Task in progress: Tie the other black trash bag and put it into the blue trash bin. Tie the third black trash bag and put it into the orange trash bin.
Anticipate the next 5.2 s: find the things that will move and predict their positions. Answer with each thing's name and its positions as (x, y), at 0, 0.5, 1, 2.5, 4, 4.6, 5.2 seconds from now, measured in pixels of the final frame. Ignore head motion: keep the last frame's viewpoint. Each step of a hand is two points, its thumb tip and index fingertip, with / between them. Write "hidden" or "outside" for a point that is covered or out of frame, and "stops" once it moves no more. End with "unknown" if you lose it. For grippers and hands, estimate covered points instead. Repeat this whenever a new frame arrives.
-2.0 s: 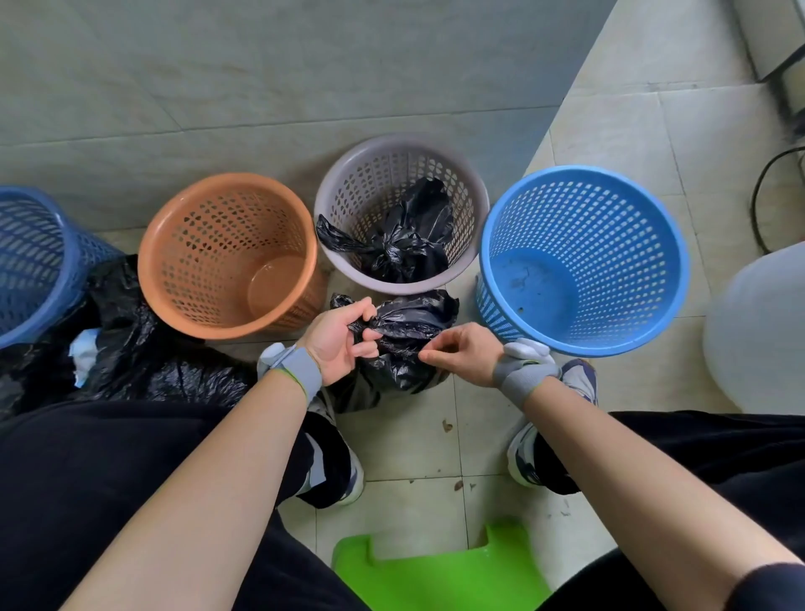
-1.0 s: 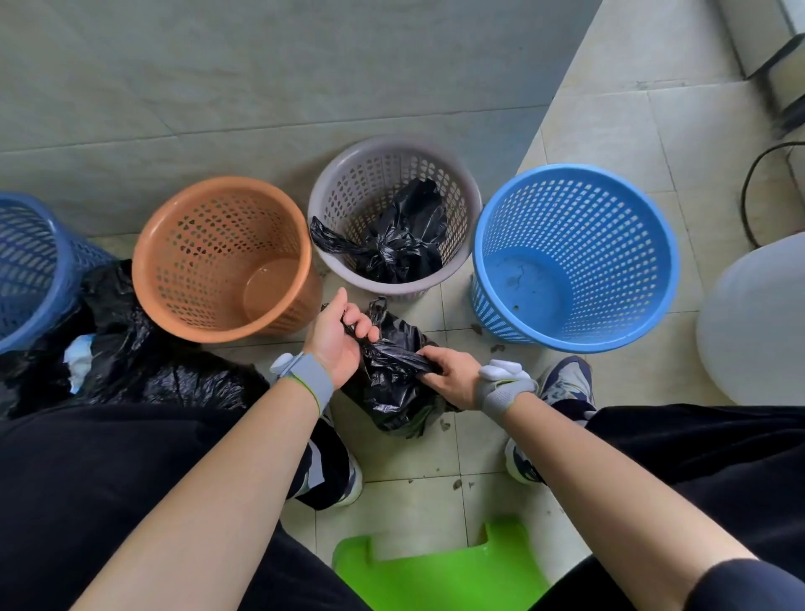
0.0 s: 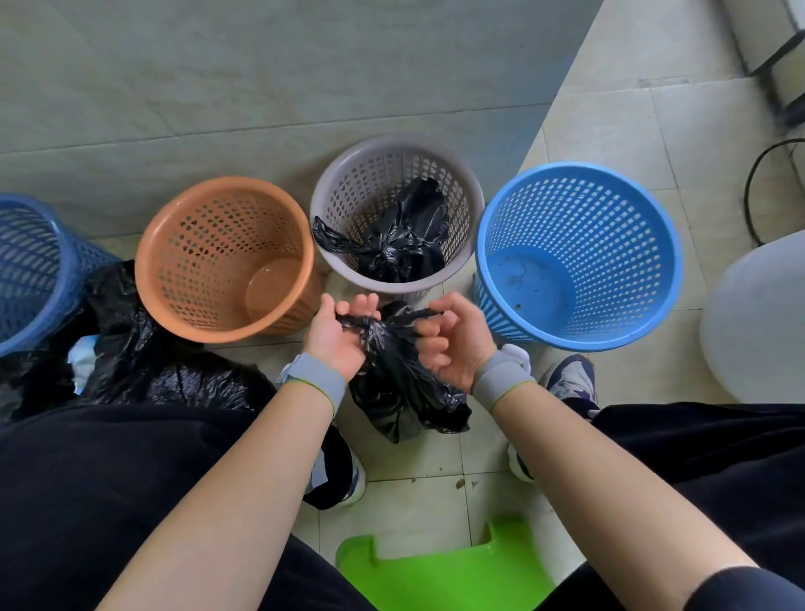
black trash bag: (402, 375) (393, 376) (423, 359) (543, 267) (508, 242) stops
black trash bag with yellow scraps: (195, 380) (195, 380) (195, 380) (195, 380) (195, 380) outside (100, 519)
left hand: (325, 295)/(340, 312) (281, 305)/(291, 323) (389, 291)/(400, 327) (377, 262)/(348, 264) (5, 438)/(44, 420) outside (154, 486)/(85, 446)
right hand: (426, 309)/(443, 323) (486, 342)/(506, 369) (423, 380)/(466, 336) (560, 263)/(610, 276) (241, 312)/(244, 320) (112, 476)/(131, 451) (193, 315)/(239, 348)

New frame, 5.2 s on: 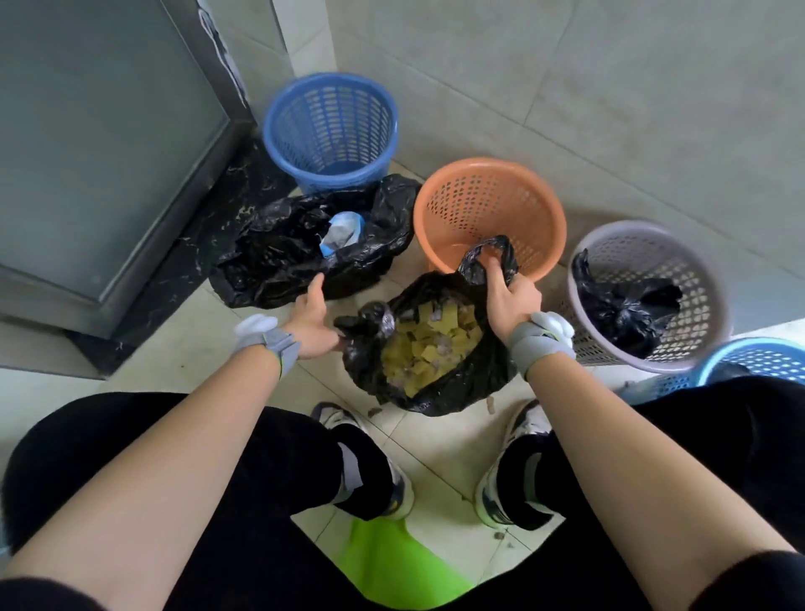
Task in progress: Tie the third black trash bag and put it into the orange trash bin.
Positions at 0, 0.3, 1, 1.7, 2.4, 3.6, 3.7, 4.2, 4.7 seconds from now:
black trash bag with yellow scraps: (430, 343) (445, 352) (459, 346) (431, 355) (428, 366) (422, 358) (420, 360) (409, 368) (417, 376)
left hand: (351, 341)/(324, 278) (379, 388)/(394, 311) (417, 318)/(423, 335) (411, 288)/(406, 296) (433, 308)/(439, 333) (412, 288)/(400, 314) (421, 294)/(406, 320) (348, 287)/(369, 308) (386, 277)/(383, 318)
right hand: (496, 255)/(497, 299) (513, 253)/(508, 291) (505, 265)/(502, 291) (433, 335)/(453, 312) (439, 351)/(450, 346) (447, 352)/(464, 303) (435, 353)/(444, 288) (424, 350)/(433, 359) (454, 293)/(449, 346)

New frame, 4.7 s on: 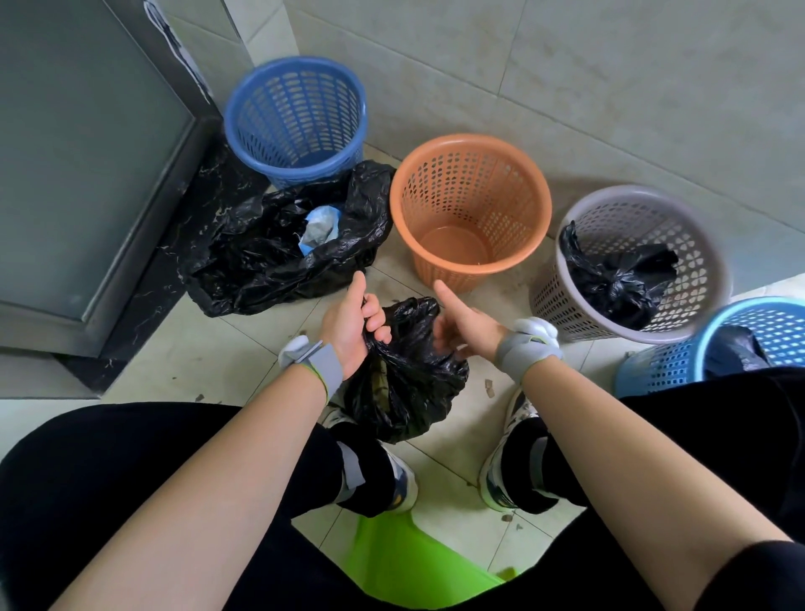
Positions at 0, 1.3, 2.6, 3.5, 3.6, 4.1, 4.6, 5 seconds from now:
black trash bag with yellow scraps: (402, 372) (407, 351) (447, 331) (478, 249) (478, 253) (436, 243) (460, 199) (460, 199)
orange mesh trash bin: (469, 209) (469, 209) (469, 209) (475, 256) (476, 259) (434, 244) (455, 219) (461, 194)
left hand: (361, 272)/(361, 315) (330, 299)/(358, 332) (334, 206)/(355, 240) (394, 245)/(408, 257) (404, 259)/(410, 261) (365, 274)/(379, 269) (382, 259)/(374, 251) (303, 263)/(307, 282)
right hand: (434, 282)/(434, 337) (475, 278)/(477, 276) (515, 279)/(498, 284) (526, 221)/(524, 206) (523, 221)/(523, 211) (444, 294)/(462, 235) (452, 281)/(471, 251) (454, 260)/(480, 229)

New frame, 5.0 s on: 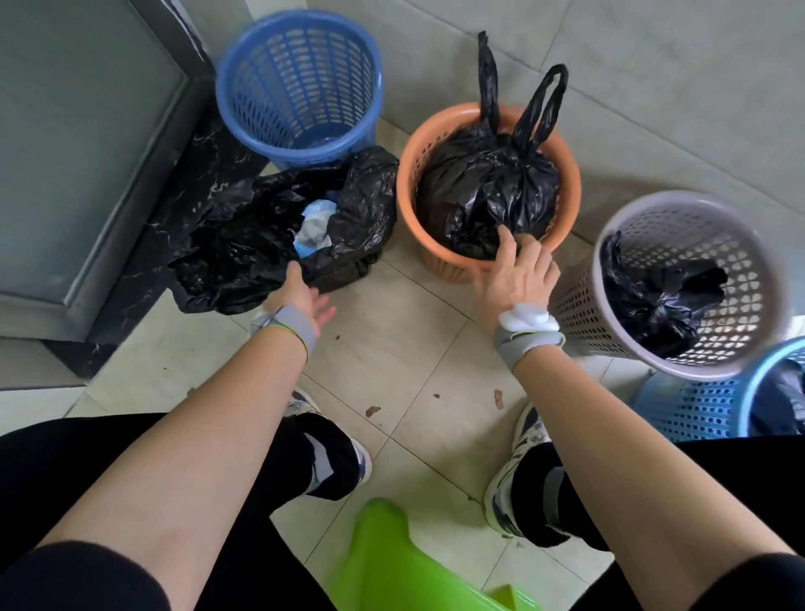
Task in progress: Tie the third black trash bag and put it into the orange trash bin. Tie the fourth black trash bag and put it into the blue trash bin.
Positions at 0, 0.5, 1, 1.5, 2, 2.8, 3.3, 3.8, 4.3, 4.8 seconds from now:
black trash bag with blue and white litter: (284, 233) (323, 309) (382, 357) (399, 361) (422, 353) (420, 350) (413, 376) (413, 386) (421, 376) (381, 376)
left hand: (302, 263)/(306, 281) (361, 382)/(365, 381) (287, 364)/(260, 352) (311, 335)/(292, 359) (345, 344)/(336, 281) (295, 311)/(289, 320) (324, 303)/(315, 321) (343, 374)/(314, 354) (324, 340)/(299, 315) (375, 350)/(353, 340)
right hand: (474, 269)/(507, 234) (390, 305)/(444, 285) (485, 372)/(497, 372) (473, 338)/(488, 336) (493, 359)/(502, 362) (537, 293)/(542, 315) (518, 281)/(518, 299) (536, 363)/(531, 352) (537, 306)/(532, 309) (374, 401)/(376, 365)

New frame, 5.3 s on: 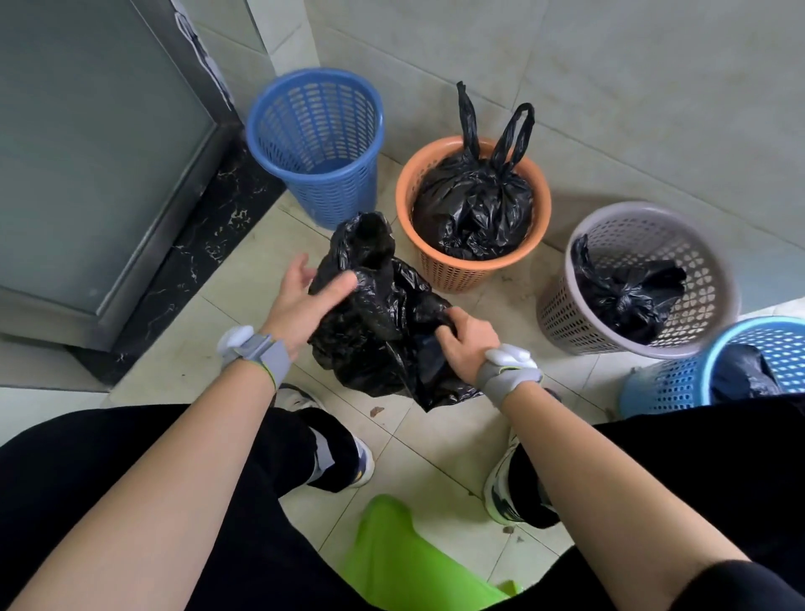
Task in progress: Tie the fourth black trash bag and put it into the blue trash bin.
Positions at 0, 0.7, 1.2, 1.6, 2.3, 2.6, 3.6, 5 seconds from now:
black trash bag with blue and white litter: (384, 321) (421, 284) (435, 323) (435, 304) (442, 354) (436, 321) (430, 361) (427, 372)
left hand: (356, 276)/(316, 258) (358, 220)/(343, 219) (298, 242)/(320, 259) (349, 222)/(367, 268) (433, 355)/(407, 349) (354, 287)/(366, 299) (378, 270)/(376, 267) (410, 291)/(396, 321)
right hand: (439, 327)/(443, 327) (524, 245)/(517, 252) (590, 265)/(590, 273) (560, 216)/(553, 231) (464, 254)/(498, 254) (522, 259)/(512, 283) (453, 336)/(458, 331) (486, 261)/(463, 306)

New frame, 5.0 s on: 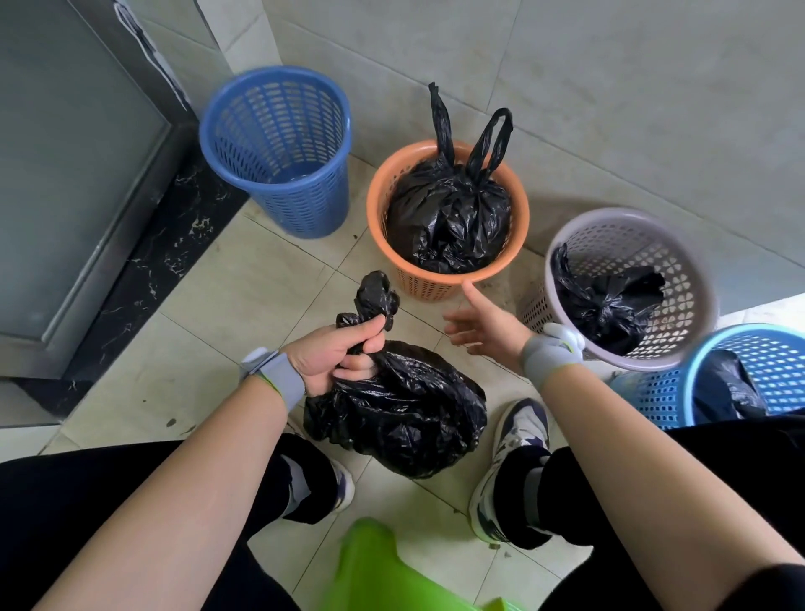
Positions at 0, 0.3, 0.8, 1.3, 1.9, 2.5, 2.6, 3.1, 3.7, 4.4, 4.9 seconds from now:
black trash bag with blue and white litter: (402, 406) (409, 426) (378, 386) (384, 370) (387, 408) (404, 370) (406, 376) (412, 387) (416, 393) (401, 334) (399, 329)
left hand: (382, 317)/(367, 350) (402, 336)/(388, 367) (350, 310)/(375, 315) (377, 314)/(360, 339) (328, 310)/(341, 315) (341, 295)/(359, 331) (352, 294)/(368, 332) (322, 322)/(344, 332) (289, 327)/(316, 342) (386, 339)/(368, 337) (369, 319)/(362, 335)
right hand: (462, 278)/(441, 324) (400, 309)/(409, 317) (430, 354)/(432, 349) (416, 364)/(411, 297) (407, 383)/(411, 374) (423, 324)/(423, 298) (399, 321)/(409, 292) (482, 323)/(466, 316) (522, 313)/(527, 335) (459, 325)/(458, 335) (436, 292)/(444, 317)

